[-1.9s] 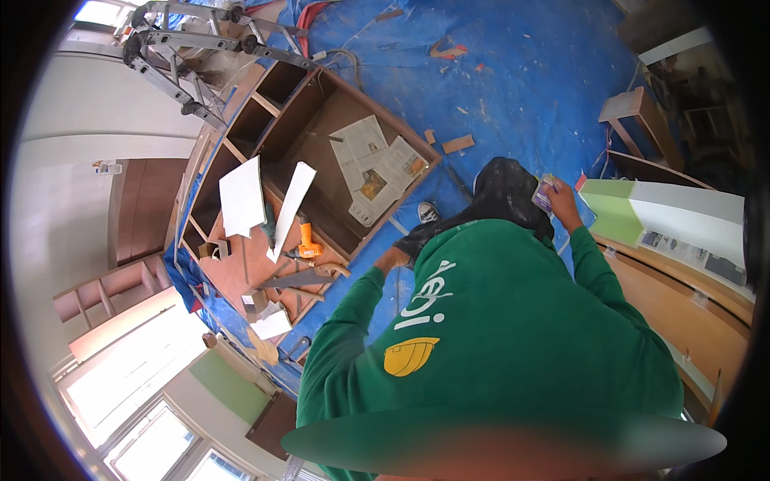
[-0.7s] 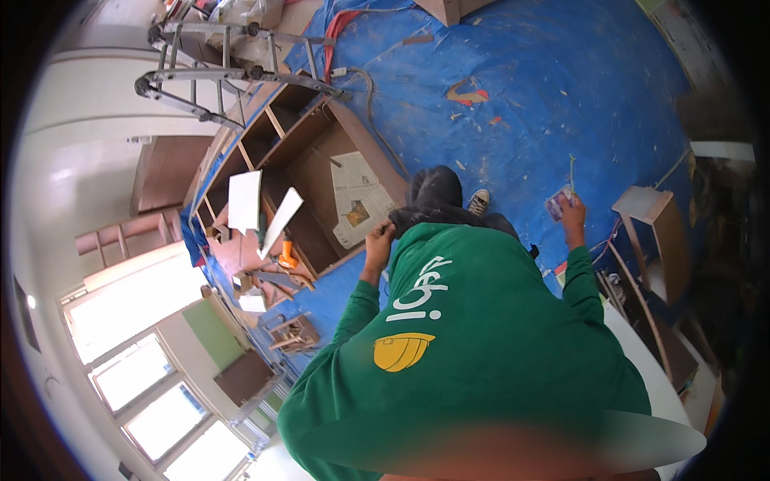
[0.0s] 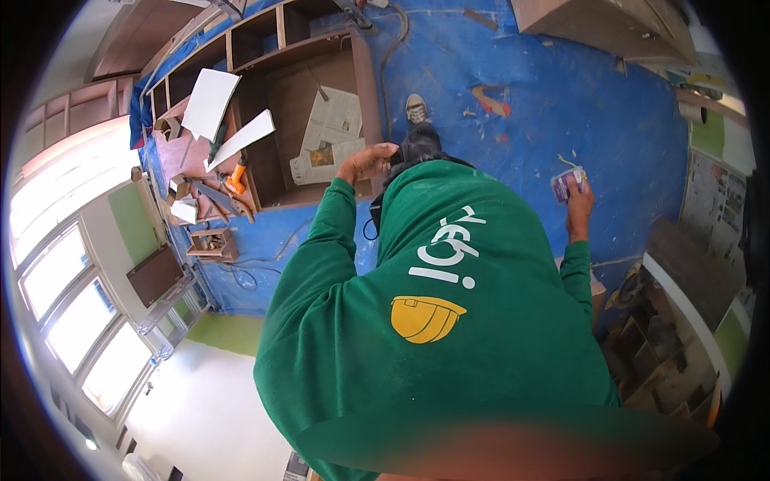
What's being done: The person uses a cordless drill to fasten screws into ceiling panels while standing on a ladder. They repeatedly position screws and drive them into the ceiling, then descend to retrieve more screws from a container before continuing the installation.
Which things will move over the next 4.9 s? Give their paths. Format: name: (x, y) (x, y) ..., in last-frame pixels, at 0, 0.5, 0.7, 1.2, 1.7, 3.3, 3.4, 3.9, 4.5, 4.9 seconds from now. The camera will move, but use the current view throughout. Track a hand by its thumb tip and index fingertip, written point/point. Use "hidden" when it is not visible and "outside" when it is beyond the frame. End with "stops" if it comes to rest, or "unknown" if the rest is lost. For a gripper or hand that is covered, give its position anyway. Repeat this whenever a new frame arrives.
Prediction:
purple card pouch with yellow string: (567, 184) (565, 100) (558, 50) outside hidden hidden hidden hidden hidden hidden
left hand: (392, 151)/(396, 149) (386, 85)/(389, 86) (390, 44)/(394, 43) outside outside unknown
right hand: (570, 177)/(570, 173) (567, 92)/(566, 90) (560, 44)/(557, 43) outside outside unknown

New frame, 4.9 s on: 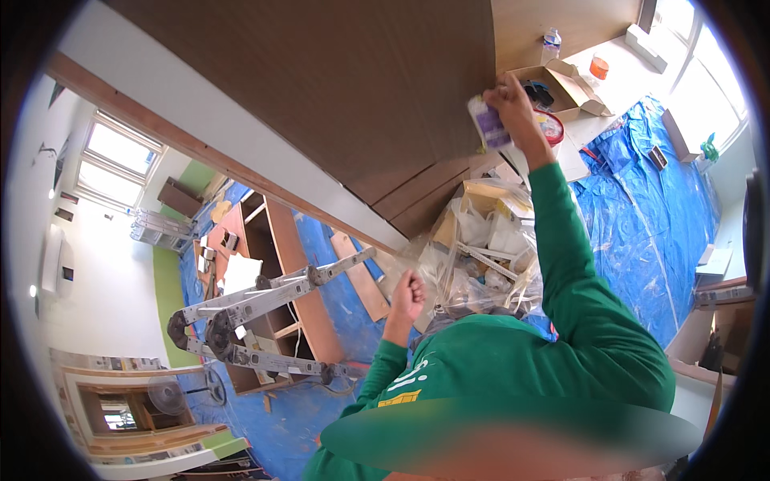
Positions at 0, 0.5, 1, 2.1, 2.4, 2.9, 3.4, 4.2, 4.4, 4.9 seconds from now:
purple card pouch with yellow string: (488, 123) (491, 183) (488, 245) (382, 123) stops
brown wardrobe door with white inner face: (337, 78) (234, 95) (256, 275) stops
handful of dark screws: hidden hidden hidden hidden (454, 264) (479, 206) (469, 208) (465, 207) (465, 209) hidden
small stack of coins: hidden hidden hidden hidden hidden hidden (472, 198) (466, 199) (465, 200) (417, 125)
left hand: (408, 269)/(412, 280) (467, 260)/(471, 272) (440, 289)/(449, 302) (440, 301)/(453, 308) (431, 257)/(454, 250) (443, 202)/(477, 185) (440, 200)/(469, 187) (455, 199)/(463, 189) (456, 198)/(462, 187) (455, 239)/(459, 234)
right hand: (487, 94)/(492, 82) (468, 249)/(464, 215) (472, 222)/(469, 217) (389, 112)/(401, 107) (433, 148)/(430, 144) (485, 211)/(484, 197) (481, 213)/(477, 207) (473, 200)/(466, 190) (472, 200)/(466, 191) (414, 124)/(416, 119)

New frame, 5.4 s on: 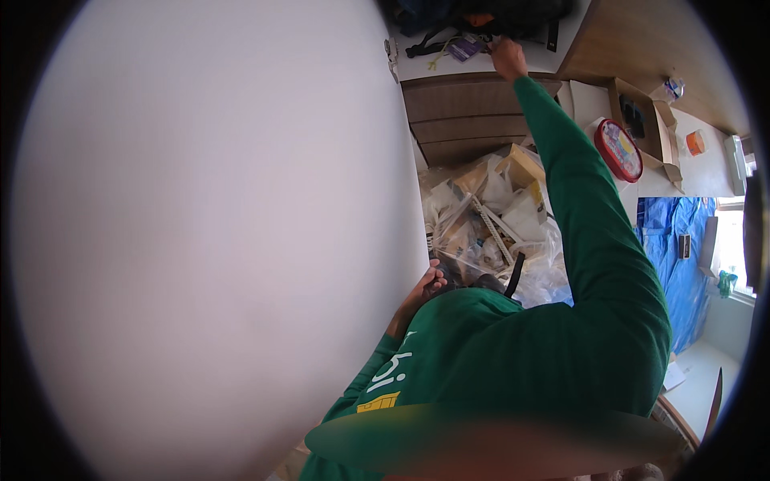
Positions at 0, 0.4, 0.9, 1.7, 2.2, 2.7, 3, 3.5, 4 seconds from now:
brown wardrobe door with white inner face: (223, 222) (223, 222) (223, 222) (385, 151) (431, 105) stops
handful of dark screws: hidden hidden hidden hidden hidden (312, 366) (330, 376) hidden hidden
left hand: (432, 271)/(437, 263) (424, 264)/(428, 260) (416, 278)/(422, 272) (395, 289)/(400, 283) (346, 321)/(348, 310) (300, 379)/(300, 357) (320, 385)/(322, 369) (395, 367)/(402, 367) (362, 361)/(366, 351)
right hand: (489, 46)/(494, 41) (487, 60)/(477, 48) (499, 190)/(503, 172) (423, 274)/(435, 242) (548, 212)/(574, 196) (442, 363)/(448, 365) (457, 346)/(463, 344) (406, 336)/(419, 335) (344, 363)/(356, 358)

